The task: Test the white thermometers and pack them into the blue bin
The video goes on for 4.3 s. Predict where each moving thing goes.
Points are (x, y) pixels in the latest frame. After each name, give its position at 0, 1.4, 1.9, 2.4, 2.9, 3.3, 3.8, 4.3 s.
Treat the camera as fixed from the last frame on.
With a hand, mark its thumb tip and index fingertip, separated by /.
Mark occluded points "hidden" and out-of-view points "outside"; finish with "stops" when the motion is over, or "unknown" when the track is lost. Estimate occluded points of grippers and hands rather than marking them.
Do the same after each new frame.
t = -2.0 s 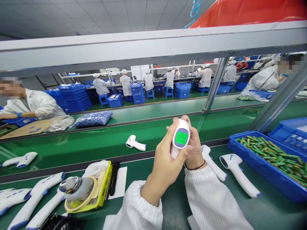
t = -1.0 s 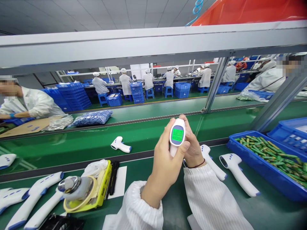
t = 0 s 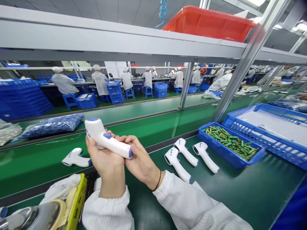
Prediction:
white infrared thermometer: (106, 138) (129, 136) (138, 132) (8, 178) stops
white infrared thermometer: (176, 164) (157, 117) (168, 122) (153, 129) (153, 133) (155, 135) (151, 134) (150, 135)
left hand: (91, 138)/(98, 131) (116, 129)/(114, 126) (143, 131)/(134, 120) (139, 129)/(140, 125) (162, 138)/(153, 120) (164, 139)/(156, 119) (162, 138)/(153, 120) (160, 136)/(151, 121)
right hand: (132, 145)/(129, 146) (157, 125)/(159, 111) (170, 113)/(167, 114) (158, 120)/(158, 118) (159, 122)/(154, 116) (161, 122)/(157, 118) (158, 124)/(154, 118) (156, 130)/(154, 118)

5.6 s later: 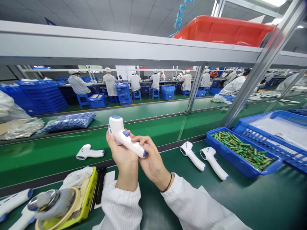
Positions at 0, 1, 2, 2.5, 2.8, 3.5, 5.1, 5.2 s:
white infrared thermometer: (124, 136) (133, 136) (141, 140) (131, 141) stops
white infrared thermometer: (191, 155) (172, 116) (163, 129) (161, 133) (165, 134) (164, 135) (122, 135) (122, 135)
right hand: (142, 145)/(142, 146) (166, 125)/(171, 113) (166, 122)/(169, 116) (168, 123)/(163, 116) (171, 124)/(165, 118) (169, 127)/(165, 120) (144, 146)/(143, 148) (142, 145)/(145, 145)

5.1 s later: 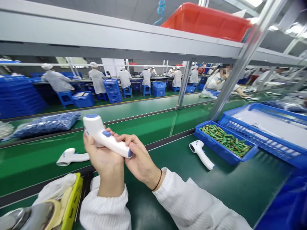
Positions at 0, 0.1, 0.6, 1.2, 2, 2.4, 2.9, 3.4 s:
white infrared thermometer: (104, 136) (104, 136) (124, 135) (128, 136) (136, 143) (122, 139) stops
white infrared thermometer: (201, 153) (201, 153) (198, 150) (169, 116) (154, 127) (144, 132) (152, 134) (154, 135)
left hand: (94, 132)/(96, 128) (90, 137)/(87, 132) (111, 131)/(107, 127) (118, 128)/(116, 124) (138, 135)/(131, 132) (157, 133)/(150, 117) (166, 138)/(158, 117) (166, 139)/(158, 118)
right hand: (129, 145)/(129, 148) (127, 145)/(130, 145) (194, 153)/(195, 143) (164, 118)/(169, 112) (160, 118)/(163, 114) (158, 119)/(150, 121) (163, 121)/(156, 115) (164, 121)/(157, 117)

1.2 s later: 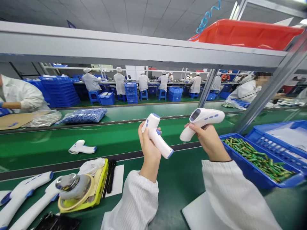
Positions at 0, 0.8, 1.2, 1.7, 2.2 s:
white infrared thermometer: (156, 135) (156, 144) (151, 136) stops
white infrared thermometer: (201, 122) (183, 130) (182, 132) (189, 134) (191, 135)
left hand: (148, 126)/(145, 123) (158, 137)/(151, 133) (184, 136)/(176, 120) (193, 142)/(186, 122) (194, 143)/(187, 123)
right hand: (191, 124)/(193, 118) (185, 123)/(186, 119) (184, 124)/(175, 125) (189, 126)/(181, 120) (190, 126)/(182, 121)

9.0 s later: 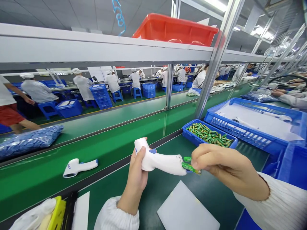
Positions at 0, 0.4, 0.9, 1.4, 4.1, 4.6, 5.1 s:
white infrared thermometer: (158, 160) (160, 163) (158, 162) (160, 164) (154, 177) stops
white infrared thermometer: hidden hidden hidden hidden outside (165, 163) (158, 158)
green battery: (190, 168) (194, 171) (183, 167) (185, 170) hidden hidden hidden
right hand: (203, 166)/(194, 174) (205, 171)/(194, 174) (196, 150)/(187, 145) (194, 151)/(193, 150) outside (206, 144)/(201, 149) (210, 146)/(210, 143)

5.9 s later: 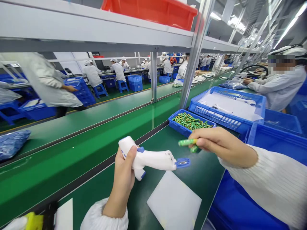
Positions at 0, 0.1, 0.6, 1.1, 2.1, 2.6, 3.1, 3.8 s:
white infrared thermometer: (145, 157) (146, 159) (152, 159) (151, 158) hidden hidden (151, 149) (151, 149)
white infrared thermometer: hidden hidden hidden hidden hidden hidden (293, 164) (153, 154)
green battery: (187, 142) (182, 159) (179, 163) (177, 160) hidden hidden hidden hidden
green battery: (194, 149) (193, 162) (188, 147) (178, 149) hidden hidden hidden hidden
left hand: (136, 145)/(133, 144) (135, 144)/(134, 144) (139, 145)/(138, 144) (138, 143)/(140, 144) unknown
right hand: (194, 141)/(192, 151) (194, 156)/(192, 166) (187, 145)/(183, 151) (181, 148)/(182, 142) (212, 129)/(206, 129) (257, 171)/(255, 169) (285, 158)/(282, 167) (188, 127)/(185, 126)

